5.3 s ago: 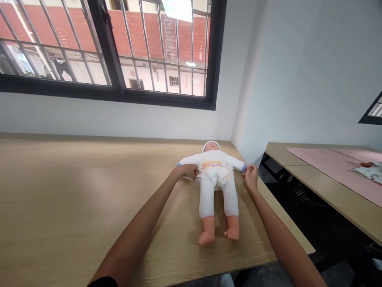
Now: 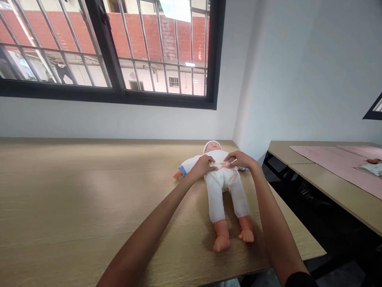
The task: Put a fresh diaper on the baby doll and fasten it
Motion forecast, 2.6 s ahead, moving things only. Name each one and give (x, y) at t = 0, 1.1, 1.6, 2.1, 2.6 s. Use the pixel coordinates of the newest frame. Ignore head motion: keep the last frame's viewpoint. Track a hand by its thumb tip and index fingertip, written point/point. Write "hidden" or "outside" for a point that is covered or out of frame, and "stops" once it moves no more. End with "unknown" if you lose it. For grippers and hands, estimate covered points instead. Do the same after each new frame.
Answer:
left hand: (218, 169)/(215, 163) (218, 172)/(213, 169) (219, 174)/(208, 169) (220, 168)/(210, 170) (219, 169)/(212, 169)

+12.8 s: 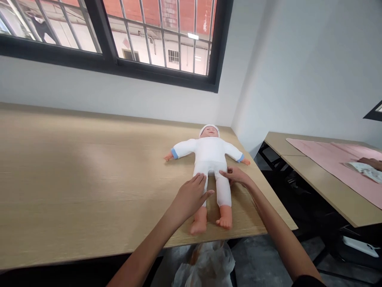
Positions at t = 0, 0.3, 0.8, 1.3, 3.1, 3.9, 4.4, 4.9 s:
baby doll in white outfit: (210, 162) (210, 161) (210, 162) (210, 161) (212, 158) stops
left hand: (212, 192)/(208, 180) (213, 186)/(205, 185) (208, 184)/(206, 181) (206, 191)/(207, 180) (202, 226)/(208, 217) (201, 224)/(207, 217) (200, 223)/(207, 216) (205, 223)/(205, 218)

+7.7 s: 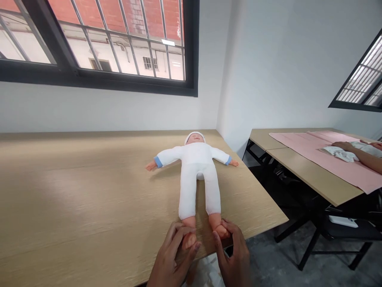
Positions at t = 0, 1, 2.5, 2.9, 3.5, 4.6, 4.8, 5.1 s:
baby doll in white outfit: (197, 164) (197, 164) (198, 164) (197, 164) (197, 165) (194, 145) (192, 141) (190, 140)
white diaper with orange trim: (206, 273) (206, 273) hidden hidden (213, 260) (268, 156) (244, 176) (211, 205)
left hand: (196, 241)/(197, 235) (195, 242)/(196, 235) (195, 240)/(195, 234) (187, 231)/(182, 220) (186, 217)/(198, 215) (177, 132)/(210, 136) (176, 125)/(207, 127) (172, 124)/(204, 126)

